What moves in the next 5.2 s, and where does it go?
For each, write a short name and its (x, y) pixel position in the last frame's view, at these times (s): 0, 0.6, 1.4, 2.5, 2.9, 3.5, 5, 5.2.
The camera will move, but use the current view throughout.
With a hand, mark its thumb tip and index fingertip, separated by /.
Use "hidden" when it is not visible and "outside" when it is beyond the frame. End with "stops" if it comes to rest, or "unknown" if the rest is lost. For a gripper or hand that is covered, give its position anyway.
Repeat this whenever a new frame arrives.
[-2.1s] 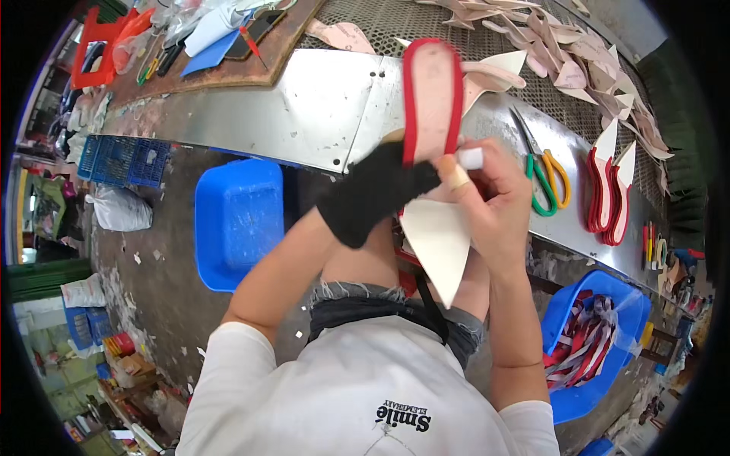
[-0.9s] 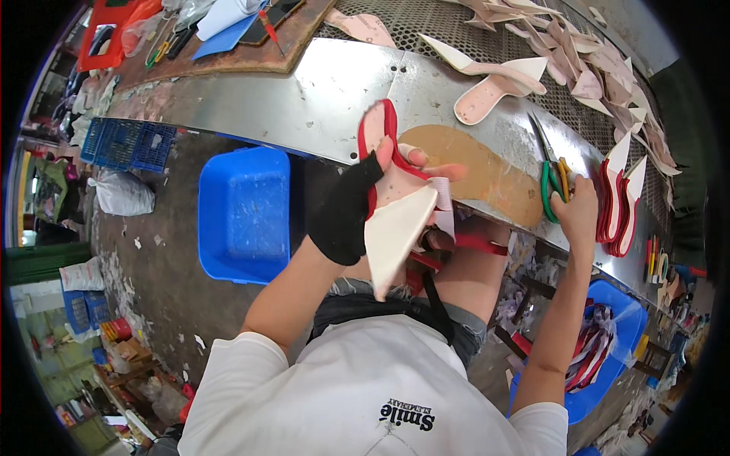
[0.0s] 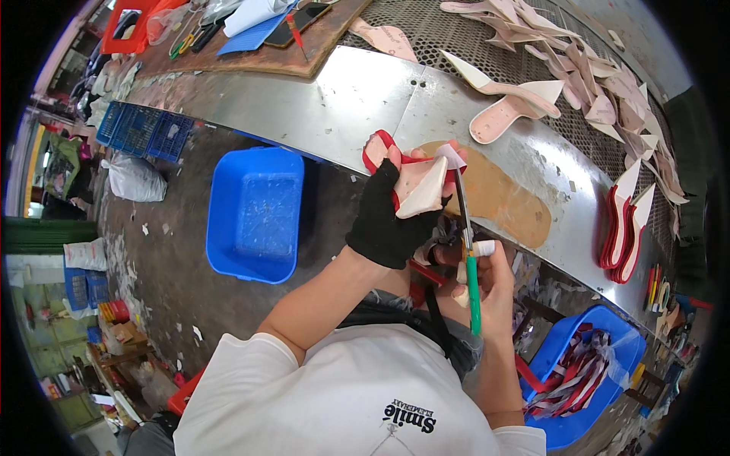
pink insole with red edging and white toe: (411, 180) (452, 200) (475, 209) (486, 230) (492, 249) (486, 205) (506, 211) (499, 198)
scissors with green and yellow handles: (469, 245) (537, 196) stops
left hand: (384, 147)/(419, 154) (462, 186)/(455, 174) (479, 185)/(472, 183) (496, 234)/(484, 232) (491, 228)/(501, 258) (472, 227)/(476, 170) (464, 250)/(473, 229) (463, 233)/(468, 207)
right hand: (440, 287)/(469, 256) (533, 219)/(535, 211) (489, 231)/(505, 235) (513, 174)/(530, 182) (553, 179)/(520, 168) (513, 197)/(506, 195) (558, 165)/(553, 153) (563, 179)/(588, 142)

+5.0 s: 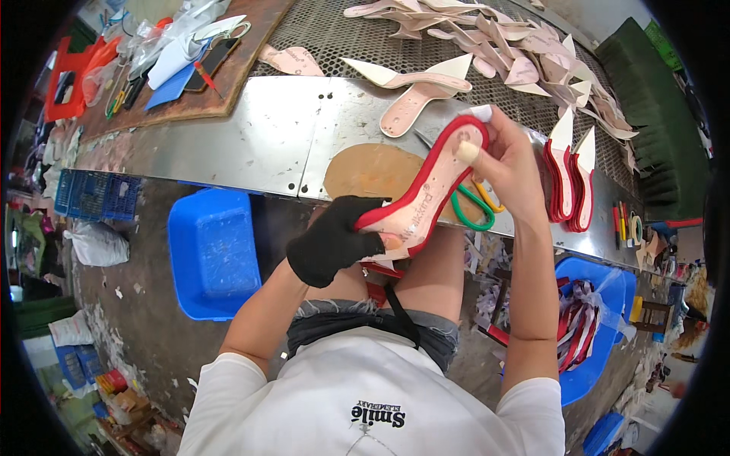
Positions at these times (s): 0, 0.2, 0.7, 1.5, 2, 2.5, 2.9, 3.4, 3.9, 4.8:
pink insole with red edging and white toe: (424, 196) (415, 186) (585, 159) (584, 181) stops
pink insole with white pointed toe: (292, 60) (292, 60) (292, 60) (292, 60) (292, 60) (296, 38) (372, 109) (369, 135) (358, 130) (382, 168)
red binding strip: hidden hidden (381, 198) (394, 144) (330, 171) (331, 159) (324, 159) (432, 188) (447, 221) (440, 204)
left hand: (392, 244)/(399, 222) (385, 229)/(391, 202) (364, 185)/(376, 161) (394, 145)/(394, 134) (324, 132)/(331, 139) (330, 138)/(334, 148) (322, 135)/(334, 137) (426, 217)/(428, 225) (383, 156)/(375, 134) (361, 157)/(363, 128)
right hand: (468, 137)/(461, 127) (479, 149)/(494, 105) (573, 185)/(590, 183) (436, 94)/(448, 81) (327, 75)/(341, 66) (309, 42)/(316, 33) (402, 103)/(407, 97) (436, 204)/(417, 188) (459, 186)/(448, 186) (431, 202)/(439, 196)

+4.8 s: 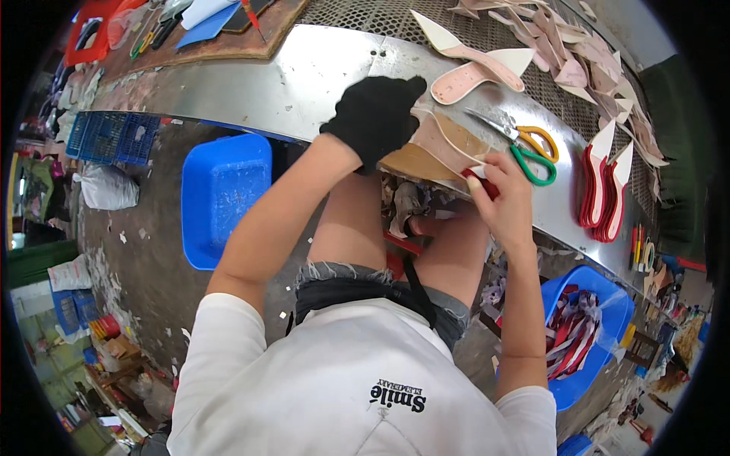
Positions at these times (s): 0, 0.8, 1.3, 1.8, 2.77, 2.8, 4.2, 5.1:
pink insole with white pointed toe: (433, 135) (422, 133) (421, 130) (434, 139) (453, 158) (454, 159) (423, 183) (448, 173)
red binding strip: (484, 182) (446, 124) (449, 126) (447, 130) (477, 165) (478, 166) (477, 162) (468, 152)
left hand: (411, 120)/(417, 90) (411, 120)/(403, 94) (411, 118)/(402, 98) (415, 121)/(425, 104) (441, 145)/(457, 134) (438, 147)/(454, 136) (429, 161)/(429, 156) (479, 163)/(478, 140)
right hand: (475, 179)/(483, 175) (444, 122)/(450, 121) (444, 119)/(457, 114) (449, 126)/(448, 121) (485, 173)/(488, 161) (485, 180)/(488, 167) (487, 202)/(485, 190) (464, 173)/(470, 158)

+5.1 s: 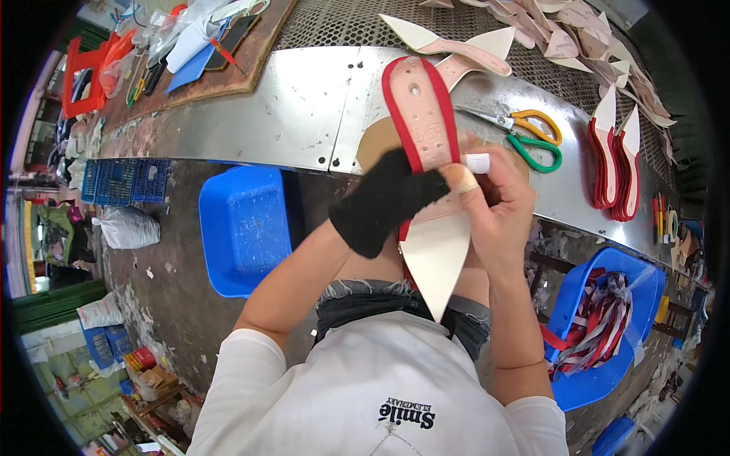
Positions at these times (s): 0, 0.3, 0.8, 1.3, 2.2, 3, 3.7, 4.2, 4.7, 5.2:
scissors with green and yellow handles: (516, 130) (516, 130) (516, 130) (518, 129) (488, 235) (524, 153) stops
pink insole with white pointed toe: (431, 182) (407, 192) (397, 187) (380, 201) (377, 202) (433, 194) (441, 218) (441, 238) (445, 189) (447, 188)
red binding strip: (454, 154) (454, 185) (430, 186) (416, 179) hidden hidden hidden hidden hidden hidden
left hand: (464, 165)/(465, 138) (422, 148)/(439, 155) (429, 180)/(420, 146) (370, 164)/(387, 166) (361, 163)/(378, 166) (443, 170)/(439, 171) (452, 225)/(449, 207) (458, 216)/(474, 247) (436, 178)/(443, 149) (445, 195)/(438, 152)
right hand: (453, 177)/(457, 160) (463, 204)/(462, 180) (456, 205)/(449, 192) (547, 154)/(540, 127) (480, 247)/(492, 241) (457, 188)/(471, 197) (464, 148)/(477, 141) (486, 121)/(464, 134) (452, 184)/(450, 184) (493, 130)/(484, 128)

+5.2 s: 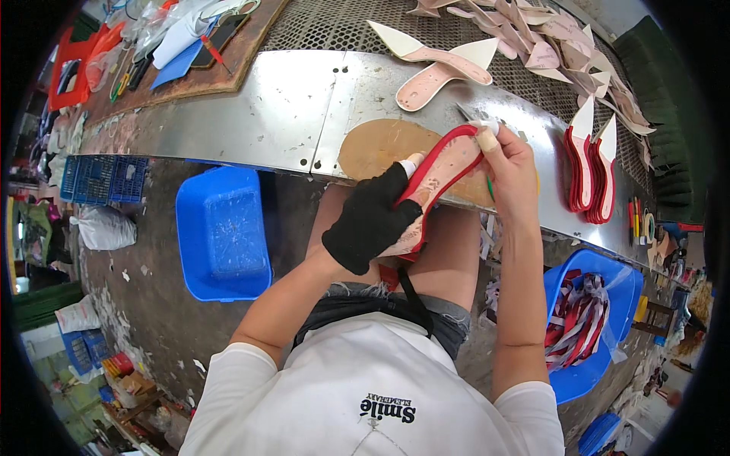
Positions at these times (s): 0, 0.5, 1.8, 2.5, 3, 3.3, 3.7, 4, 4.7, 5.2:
pink insole with white pointed toe: (427, 192) (441, 176) (424, 163) (581, 151) stops
bundle of red and white strips: (576, 319) (576, 319) (576, 319) (576, 319) (576, 319) (576, 319) (576, 319) (576, 319) (563, 324) (614, 348)
long red strip with white backing: hidden hidden hidden hidden hidden hidden (580, 274) (567, 298) (504, 295) hidden
left hand: (425, 198)/(418, 157) (432, 217)/(421, 201) (385, 155)/(406, 163) (366, 176)/(381, 186) (358, 200)/(367, 209) (395, 222)/(396, 228) (442, 235)/(442, 227) (501, 279)/(506, 246) (414, 289)/(423, 278) (450, 263)/(458, 253)
right hand: (472, 136)/(463, 134) (450, 142)/(479, 104) (448, 194)/(456, 177) (569, 155)/(582, 165) (588, 313)/(587, 315) (560, 285)/(561, 286) (574, 267)/(572, 266) (518, 296)/(520, 293) (568, 295)/(575, 287) unknown

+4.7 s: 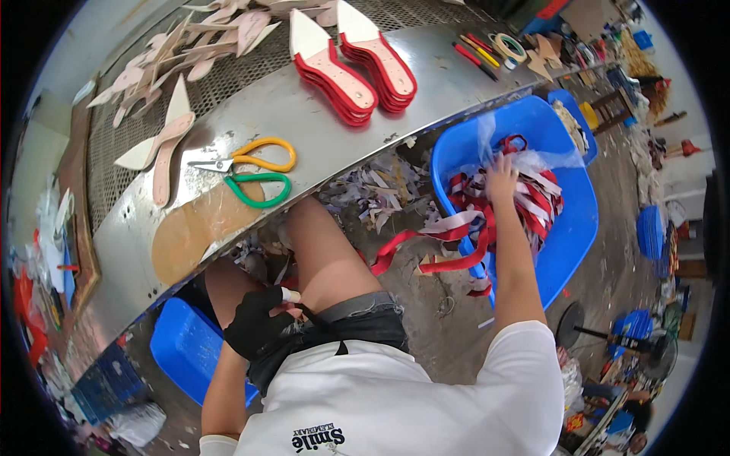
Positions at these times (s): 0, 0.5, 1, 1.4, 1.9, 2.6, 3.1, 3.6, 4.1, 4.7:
bundle of red and white strips: (510, 203) (585, 175) (569, 173) (536, 171) (525, 174) (533, 198) (496, 232) stops
long red strip with white backing: (388, 251) hidden hidden hidden hidden (193, 233) (187, 276) (149, 355) (104, 414) (134, 353)
left hand: (293, 316)/(294, 302) (290, 278)/(292, 263) (209, 216)/(214, 193) (474, 175)/(460, 151) (517, 160)/(483, 121) (50, 195)/(83, 140) (139, 251)/(160, 245) (64, 373)/(54, 355) unknown
right hand: (490, 176)/(490, 162) (666, 167)/(681, 156) unknown

